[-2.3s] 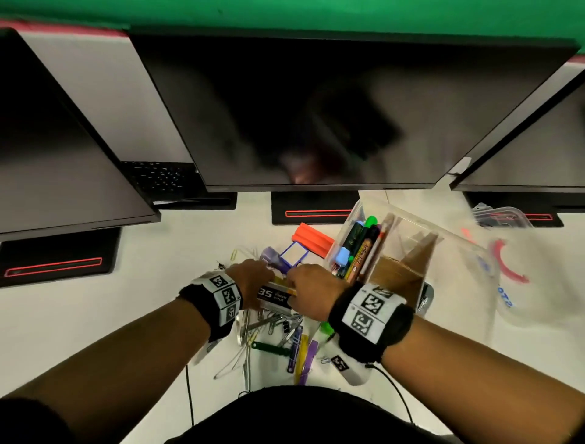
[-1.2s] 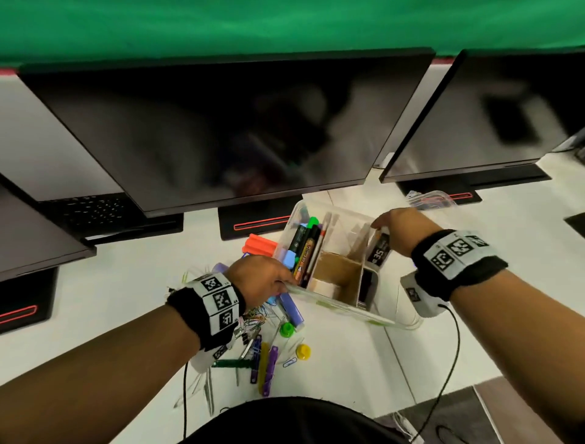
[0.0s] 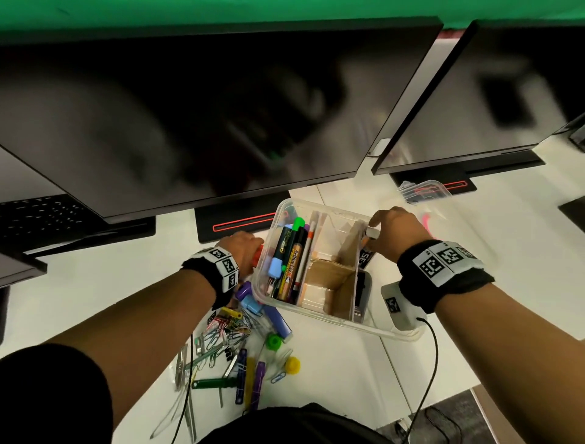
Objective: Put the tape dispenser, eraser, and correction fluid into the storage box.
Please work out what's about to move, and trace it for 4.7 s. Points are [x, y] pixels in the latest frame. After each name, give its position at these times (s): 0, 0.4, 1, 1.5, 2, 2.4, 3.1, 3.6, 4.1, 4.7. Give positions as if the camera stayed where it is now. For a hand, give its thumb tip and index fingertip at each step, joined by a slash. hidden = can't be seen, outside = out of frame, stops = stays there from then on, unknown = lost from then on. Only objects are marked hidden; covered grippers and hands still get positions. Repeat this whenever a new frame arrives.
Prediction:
orange-red plastic dispenser: [259, 253] [250, 227] [373, 232] [390, 267] [382, 265] stops
slim blue-violet case: [277, 321] [277, 321] [277, 321] [277, 321] [277, 321] [272, 319] [265, 318] [390, 260] [370, 294] [364, 293]
left hand: [257, 264]/[257, 253] [244, 241]/[241, 217] [275, 261]/[279, 222] [270, 254]/[274, 226] [271, 255]/[273, 227] [211, 302]/[225, 291] [201, 300]/[219, 289] [280, 303]/[274, 237] [281, 303]/[272, 239] [280, 303]/[274, 243]
right hand: [368, 241]/[372, 224] [353, 234]/[354, 226] [380, 212]/[393, 218] [375, 272]/[403, 259] [356, 232]/[373, 229] [277, 332]/[286, 325] [258, 326]/[268, 315] [384, 255]/[392, 270] [366, 295]/[371, 288] [362, 269]/[369, 276]

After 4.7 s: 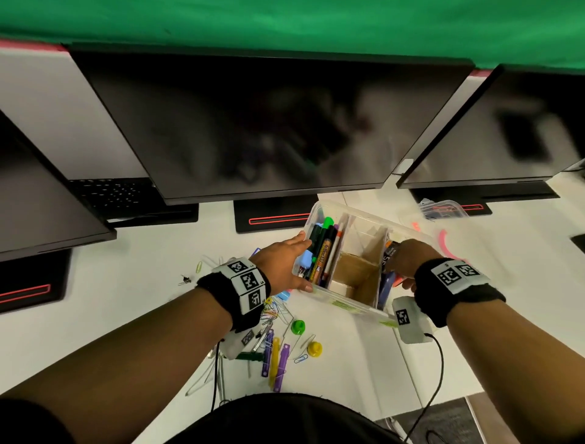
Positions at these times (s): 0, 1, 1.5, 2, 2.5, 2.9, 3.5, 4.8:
white bottle with orange cap: hidden [174, 316] [195, 293] [271, 254] [381, 256] [411, 290] [400, 291] hidden
small bottle with purple cap: hidden [237, 271] [237, 271] [243, 273] [249, 276] [245, 274] [253, 266] [400, 309]
small green cap: [298, 327] [298, 327] [275, 318] stops
small yellow cap: [314, 349] [311, 347] [286, 335] [289, 331] stops
left hand: [313, 286]/[311, 235] [174, 326]/[182, 292] [205, 301]/[206, 270] [264, 251]/[261, 241] [247, 273]/[250, 264] [238, 278]/[241, 268] [250, 274]/[253, 262] [296, 275]/[302, 267]
right hand: [386, 266]/[392, 273] [311, 358]/[309, 312] [261, 321]/[269, 292] [290, 270]/[284, 280] [398, 236]/[403, 246] [415, 275]/[422, 281] [403, 293]/[398, 284] [406, 313]/[399, 300]

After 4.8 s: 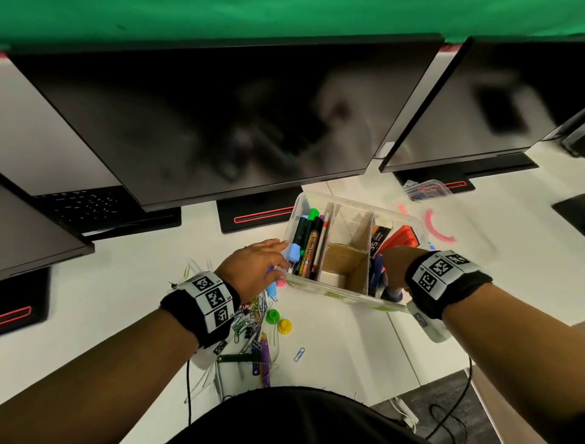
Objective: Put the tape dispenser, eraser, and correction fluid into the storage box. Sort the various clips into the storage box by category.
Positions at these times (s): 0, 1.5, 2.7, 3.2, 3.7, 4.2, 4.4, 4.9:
small green cap: [272, 317] [288, 314] [344, 270] hidden hidden hidden hidden [340, 278]
small yellow cap: [284, 326] [294, 324] hidden [347, 277] hidden hidden hidden hidden
pink and light blue caps: [275, 287] [273, 294] [260, 260] [323, 252] [348, 268] [346, 276] [340, 276] [324, 276]
left hand: [285, 270]/[291, 261] [274, 286]/[289, 276] [262, 266]/[262, 262] [327, 255]/[317, 260] [346, 272]/[338, 270] [342, 278]/[347, 260] [329, 265]/[335, 246] [225, 272]/[230, 263]
right hand: [398, 296]/[390, 283] [300, 321]/[282, 311] [350, 271]/[347, 268] [354, 269]/[356, 264] [346, 280]/[348, 270] [344, 274]/[347, 268] [348, 267]/[347, 262] [264, 302]/[254, 295]

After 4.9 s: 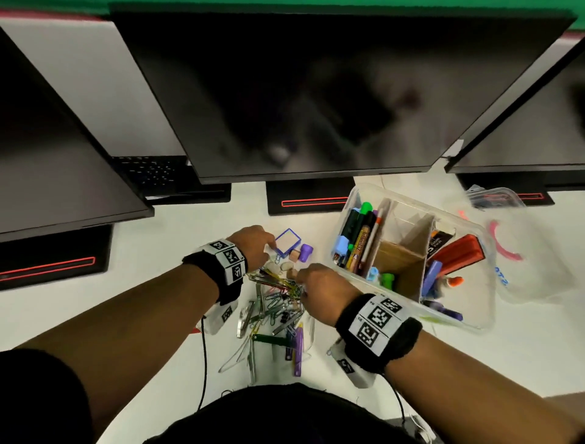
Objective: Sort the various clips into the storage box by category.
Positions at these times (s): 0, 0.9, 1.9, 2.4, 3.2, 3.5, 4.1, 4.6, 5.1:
small purple cap: [305, 252] hidden [397, 263] [391, 268] [380, 276] stops
small blue staple box: [287, 242] [289, 252] [274, 246] stops
red paper fastener: [195, 330] [195, 330] [195, 330] [195, 330] [195, 330] [195, 330] [195, 330] [191, 326] [221, 306]
left hand: [269, 255]/[274, 246] [283, 261]/[288, 242] [286, 268]/[292, 264] [294, 273]/[299, 266] [376, 261]/[390, 236] [283, 241]/[293, 239] [191, 292]/[201, 281] [187, 327]/[190, 309] [217, 307]/[215, 302]
right hand: [306, 291]/[296, 281] [304, 273]/[298, 266] [393, 265]/[392, 258] [390, 271]/[387, 266] [412, 276]/[406, 253] [372, 280]/[361, 275] [300, 283]/[285, 270] [262, 272]/[262, 269] [282, 279]/[277, 273]

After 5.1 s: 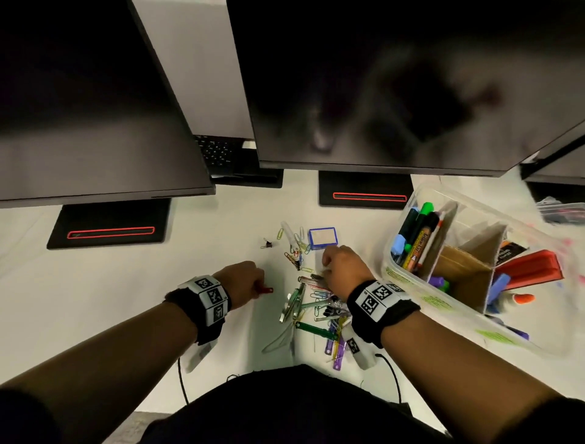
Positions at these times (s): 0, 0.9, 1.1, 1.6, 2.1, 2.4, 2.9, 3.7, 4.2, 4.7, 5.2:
small blue staple box: [323, 238] [326, 239] [326, 243] [347, 254] [455, 235] [549, 251] [509, 255] [513, 267] stops
yellow paper fastener: [339, 285] [339, 285] [339, 285] [339, 285] [339, 285] [339, 285] [339, 285] [339, 285] [338, 295] [330, 267] [326, 248]
white paper fastener: hidden hidden hidden hidden hidden hidden hidden [359, 292] [357, 297] [344, 291] [331, 260]
left hand: [264, 290]/[260, 285] [318, 248]/[321, 227] [320, 251]/[323, 229] [346, 239]/[348, 251] [382, 239]/[385, 239] [389, 258]/[396, 249] [393, 259]/[394, 250] [307, 282]/[321, 273] [315, 289]/[322, 281] [312, 270]/[313, 270] [324, 270]/[332, 263]
right hand: [331, 271]/[325, 264] [464, 290]/[453, 275] [454, 289]/[442, 283] [370, 272]/[370, 244] [458, 245]/[465, 235] [552, 257]/[553, 246] [516, 260]/[513, 256] [374, 317]/[357, 294] [360, 302]/[352, 300] [362, 297]/[359, 299] [342, 276]/[343, 277]

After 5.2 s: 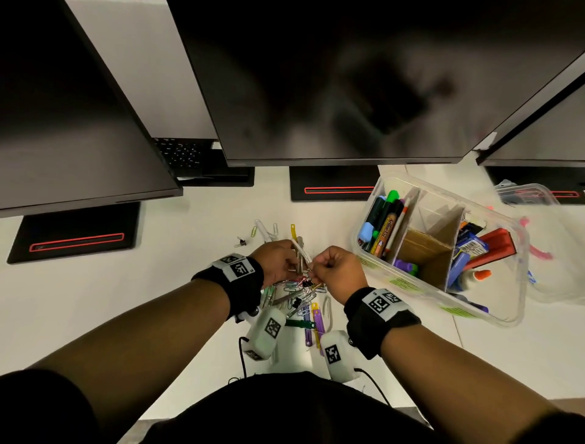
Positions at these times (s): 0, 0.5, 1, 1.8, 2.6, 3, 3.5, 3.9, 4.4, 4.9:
yellow paper fastener: [294, 240] [267, 245] [269, 277] [275, 277] [342, 209] [407, 200] hidden hidden hidden hidden
white paper fastener: [303, 253] [325, 271] [333, 275] [334, 293] [385, 232] [454, 221] [440, 228] hidden hidden hidden
left hand: [297, 263]/[304, 255] [268, 256]/[268, 248] [279, 303]/[257, 290] [267, 288]/[261, 274] [345, 215]/[334, 228] [416, 196]/[425, 207] [450, 192]/[425, 204] [384, 198]/[387, 203] [259, 281]/[254, 267] [272, 366]/[278, 310]
right hand: [315, 268]/[315, 268] [325, 273]/[335, 267] [338, 279]/[335, 276] [329, 305]/[336, 309] [386, 232]/[381, 234] [451, 215]/[448, 217] [448, 211]/[445, 215] [407, 208]/[409, 207] [311, 292]/[311, 288] [311, 333]/[309, 316]

